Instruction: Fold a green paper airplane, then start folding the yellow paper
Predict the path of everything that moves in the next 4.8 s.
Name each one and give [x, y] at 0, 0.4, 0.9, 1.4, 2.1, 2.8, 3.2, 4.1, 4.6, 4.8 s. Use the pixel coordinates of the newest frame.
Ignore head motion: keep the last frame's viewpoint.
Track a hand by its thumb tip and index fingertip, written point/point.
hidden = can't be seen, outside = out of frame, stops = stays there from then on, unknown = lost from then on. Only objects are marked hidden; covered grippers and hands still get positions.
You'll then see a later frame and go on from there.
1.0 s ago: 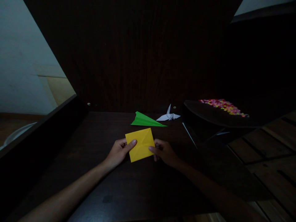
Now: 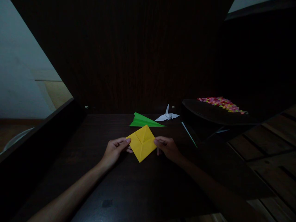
yellow folded paper: [142, 144] [144, 143] [145, 146] [144, 151] [144, 152] [143, 150] [144, 146] stops
left hand: [132, 140]/[134, 143] [133, 143]/[136, 145] [137, 149]/[137, 148] [141, 157]/[142, 152] [143, 163]/[144, 151] [141, 161]/[141, 145] [139, 155]/[138, 141] stops
right hand: [154, 141]/[153, 145] [155, 139]/[154, 141] [155, 140]/[154, 142] [150, 148]/[151, 145] [150, 147]/[151, 145] [154, 141]/[154, 146] [154, 138]/[155, 143] [153, 143]/[151, 139] [152, 145]/[150, 140] [151, 148]/[148, 142]

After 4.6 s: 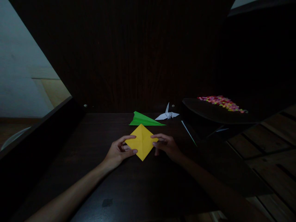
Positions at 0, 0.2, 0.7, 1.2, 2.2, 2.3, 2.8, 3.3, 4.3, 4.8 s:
left hand: [138, 152]/[135, 138] [139, 153]/[136, 139] [139, 153]/[137, 139] [136, 145]/[137, 140] [137, 149]/[137, 139] [137, 148]/[137, 139] [137, 148]/[137, 139] [132, 149]/[137, 140] [134, 149]/[137, 144] [135, 146]/[136, 145]
right hand: [153, 144]/[150, 139] [151, 147]/[148, 141] [151, 147]/[149, 141] [151, 145]/[149, 141] [151, 146]/[148, 139] [151, 146]/[148, 140] [152, 145]/[148, 140] [156, 145]/[151, 140] [156, 144]/[151, 142] [154, 142]/[153, 147]

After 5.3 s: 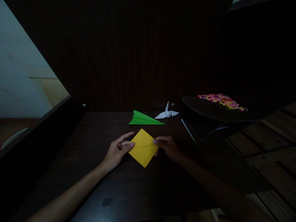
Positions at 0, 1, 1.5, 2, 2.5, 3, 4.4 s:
yellow folded paper: [143, 147] [143, 151] [143, 153] [142, 156] [141, 153] [142, 153] [149, 160]
left hand: [135, 143]/[134, 132] [138, 149]/[137, 136] [138, 148]/[137, 137] [138, 148]/[140, 149] [137, 145]/[138, 148] [137, 145]/[137, 150] [141, 151]/[143, 149]
right hand: [153, 141]/[152, 146] [151, 143]/[146, 138] [151, 143]/[146, 139] [150, 146]/[146, 143] [150, 148]/[146, 141] [152, 142]/[145, 142] [152, 139]/[148, 139]

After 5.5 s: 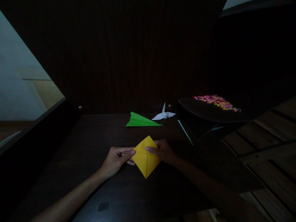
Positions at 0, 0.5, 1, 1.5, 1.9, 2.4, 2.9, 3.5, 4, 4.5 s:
yellow folded paper: [147, 157] [146, 163] [141, 146] [143, 148] [144, 150] [144, 157] [143, 159] [139, 150] [139, 147] [138, 143]
left hand: [137, 153]/[140, 150] [142, 158]/[142, 162] [136, 147]/[134, 147] [138, 151]/[142, 148] [139, 152]/[144, 150] [138, 151]/[139, 161] [141, 158]/[143, 156] [135, 149]/[135, 157] [128, 141]/[134, 152] [130, 142]/[132, 145]
right hand: [146, 149]/[147, 153] [144, 156]/[146, 160] [146, 148]/[143, 145] [143, 150]/[141, 148] [143, 152]/[140, 147] [143, 157]/[140, 153] [142, 161]/[139, 155] [141, 154]/[139, 152] [144, 149]/[145, 151] [147, 143]/[147, 145]

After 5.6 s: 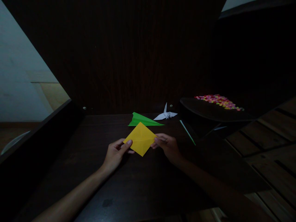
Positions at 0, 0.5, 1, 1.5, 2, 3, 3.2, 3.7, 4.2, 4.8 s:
yellow folded paper: [141, 139] [141, 136] [141, 139] [140, 140] [140, 143] [138, 154] [138, 155] [138, 157] [136, 153] [137, 154]
left hand: [134, 141]/[134, 143] [132, 141]/[133, 142] [133, 145]/[134, 143] [134, 145]/[134, 141] [136, 149]/[132, 134] [139, 152]/[138, 142] [139, 152]/[138, 144] [140, 153]/[140, 146] [137, 149]/[136, 143] [137, 150]/[138, 144]
right hand: [154, 138]/[153, 137] [156, 138]/[153, 138] [153, 143]/[152, 145] [152, 143]/[151, 146] [152, 142]/[151, 144] [148, 147]/[149, 147] [148, 147]/[148, 148] [147, 149]/[147, 146] [149, 146]/[147, 143] [148, 145]/[147, 143]

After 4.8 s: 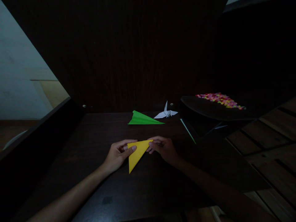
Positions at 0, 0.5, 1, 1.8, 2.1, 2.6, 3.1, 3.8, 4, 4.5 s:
yellow folded paper: [136, 152] [137, 153] [138, 155] [143, 157] [143, 157] [143, 156] [144, 157] [144, 160] stops
left hand: [137, 148]/[138, 142] [137, 148]/[138, 143] [137, 150]/[139, 144] [139, 151]/[141, 145] [139, 151]/[141, 145] [139, 151]/[142, 145] [139, 151]/[142, 146] [140, 153]/[143, 147] stops
right hand: [148, 144]/[147, 142] [149, 143]/[148, 143] [149, 142]/[149, 143] [149, 142]/[151, 148] [149, 142]/[151, 149] [147, 143]/[151, 151] [149, 141]/[152, 153] [151, 138]/[154, 154] [152, 136]/[154, 152] [152, 137]/[154, 151]

